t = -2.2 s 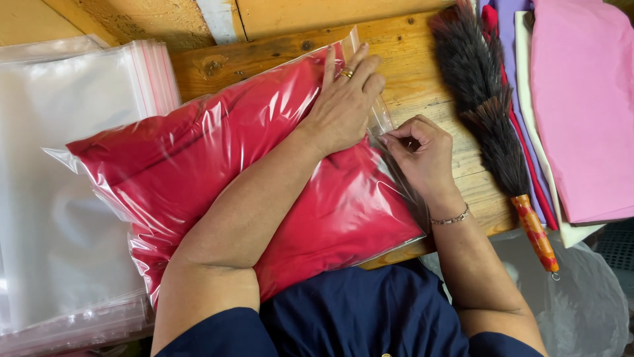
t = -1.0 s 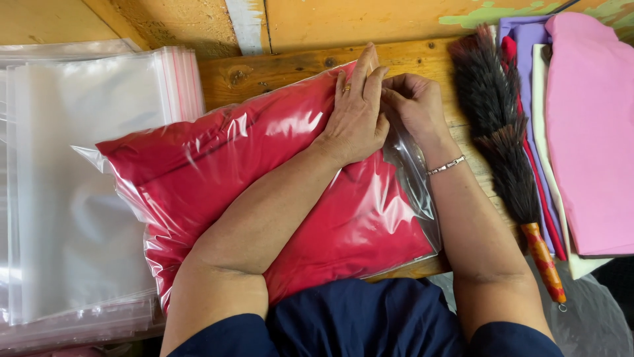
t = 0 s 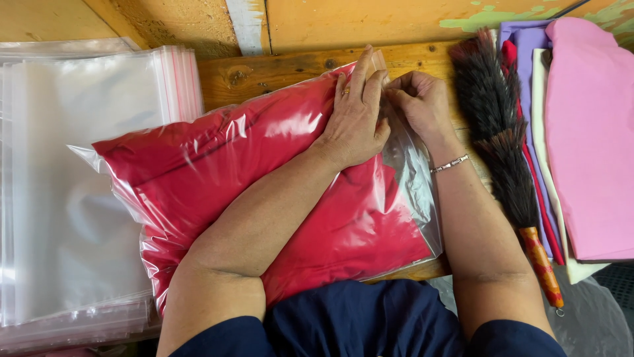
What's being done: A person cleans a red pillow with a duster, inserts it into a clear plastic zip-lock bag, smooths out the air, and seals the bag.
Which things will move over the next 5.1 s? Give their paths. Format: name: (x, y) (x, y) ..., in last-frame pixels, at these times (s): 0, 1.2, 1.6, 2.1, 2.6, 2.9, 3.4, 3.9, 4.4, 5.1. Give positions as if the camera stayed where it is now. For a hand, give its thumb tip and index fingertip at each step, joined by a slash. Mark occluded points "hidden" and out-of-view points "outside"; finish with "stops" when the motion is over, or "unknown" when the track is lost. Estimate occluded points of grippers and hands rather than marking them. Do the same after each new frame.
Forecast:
right hand: (388, 91)/(389, 91) (386, 102)/(393, 104) (391, 93)/(400, 109) (384, 102)/(389, 107) (383, 105)/(389, 111) (382, 103)/(393, 114) (387, 103)/(394, 111) (388, 85)/(397, 101) (382, 88)/(388, 99) (390, 81)/(398, 100)

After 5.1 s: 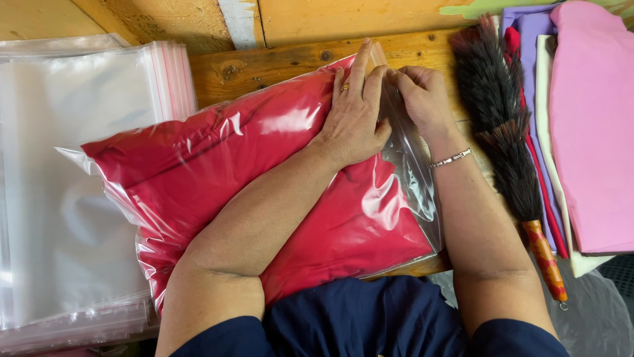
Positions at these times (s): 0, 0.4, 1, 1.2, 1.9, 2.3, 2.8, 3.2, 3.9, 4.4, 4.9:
left hand: (383, 122)/(384, 68) (382, 123)/(383, 69) (382, 127)/(379, 74) (380, 125)/(379, 73) (380, 124)/(377, 72) (380, 124)/(374, 73) (380, 122)/(375, 72) (380, 123)/(382, 73) (380, 116)/(379, 77) (378, 114)/(375, 75) (373, 109)/(370, 72)
right hand: (389, 72)/(397, 92) (379, 85)/(387, 90) (390, 98)/(391, 101) (386, 96)/(390, 102) (386, 103)/(399, 112) (391, 119)/(392, 121) (396, 115)/(395, 117) (390, 107)/(389, 111) (398, 120)/(397, 124) (399, 128)/(397, 131) (397, 137)/(401, 142)

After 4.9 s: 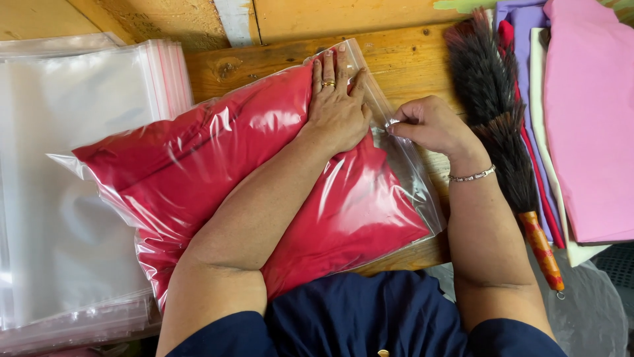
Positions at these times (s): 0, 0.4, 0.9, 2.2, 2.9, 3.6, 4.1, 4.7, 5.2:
left hand: (369, 104)/(365, 67) (375, 99)/(363, 63) (381, 108)/(362, 63) (381, 106)/(362, 62) (377, 124)/(394, 112) (382, 115)/(383, 119) (388, 135)/(388, 128) (386, 136)/(380, 133) (388, 136)/(386, 133)
right hand: (393, 131)/(397, 136) (391, 127)/(393, 132) (387, 129)/(389, 132) (390, 131)/(393, 137) (393, 141)/(395, 144) (402, 143)/(404, 146) (400, 144)/(400, 145) (398, 142)/(395, 140) (390, 141)/(392, 139)

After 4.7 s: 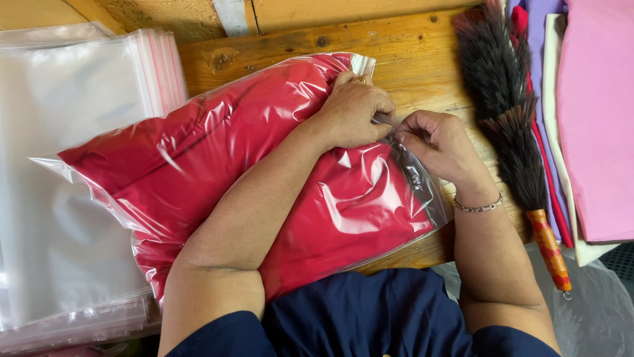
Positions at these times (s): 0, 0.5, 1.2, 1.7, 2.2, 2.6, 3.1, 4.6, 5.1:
left hand: (390, 132)/(384, 128) (392, 132)/(390, 128) (395, 132)/(395, 124) (400, 139)/(395, 138) (390, 129)/(386, 130) (392, 142)/(389, 139) (409, 145)/(406, 142) (416, 156)/(409, 150) (412, 149)/(408, 145)
right hand: (402, 138)/(400, 136) (395, 137)/(396, 135) (403, 144)/(403, 147) (403, 149)/(404, 153) (407, 155)/(414, 164) (424, 187)/(433, 203) (436, 219)/(441, 222) (443, 229)/(452, 237) (450, 237)/(447, 243)

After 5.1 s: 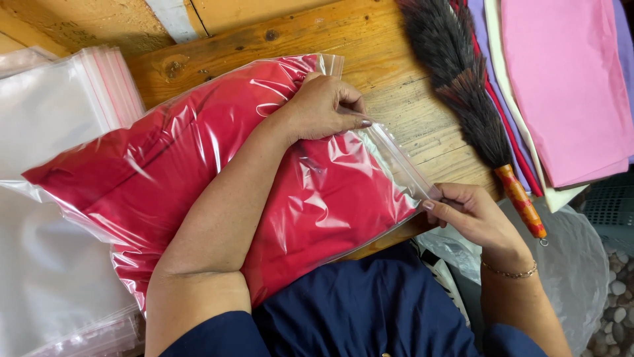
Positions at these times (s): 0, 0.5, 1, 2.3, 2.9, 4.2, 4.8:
left hand: (370, 126)/(366, 123) (374, 130)/(371, 126) (373, 129)/(372, 126) (372, 127)/(372, 124) (372, 132)/(370, 130) (370, 115)/(357, 111) (383, 122)/(368, 86)
right hand: (423, 206)/(422, 212) (421, 211)/(423, 214) (417, 193)/(419, 194) (392, 173)/(396, 164) (378, 149)/(378, 143) (390, 156)/(420, 172) (420, 209)/(434, 222)

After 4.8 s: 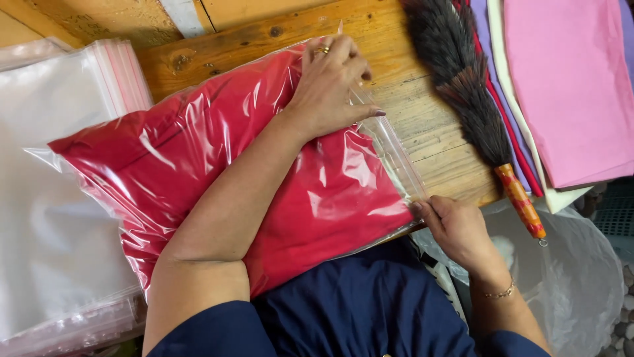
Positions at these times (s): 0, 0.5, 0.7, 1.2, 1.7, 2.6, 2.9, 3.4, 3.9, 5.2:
red pillow in clear zip-lock bag: (248, 169) (256, 177) (263, 170) (270, 159) (266, 156) (264, 157) (264, 159) (257, 160) (301, 115) (309, 129)
left hand: (382, 116)/(368, 80) (336, 125)/(307, 66) (341, 124)/(324, 55) (363, 113)/(378, 24) (378, 131)/(359, 82) (384, 136)/(366, 86) (387, 138)/(366, 87) (354, 107)/(346, 100) (341, 143)/(319, 83) (323, 160)/(286, 113)
right hand: (419, 206)/(432, 219) (416, 216)/(438, 234) (421, 207)/(439, 208) (388, 176)/(406, 176) (405, 102)/(406, 112) (406, 43)/(403, 48) (410, 38)/(425, 58) (377, 152)/(382, 121) (434, 60)/(463, 38) (479, 141)/(480, 119)

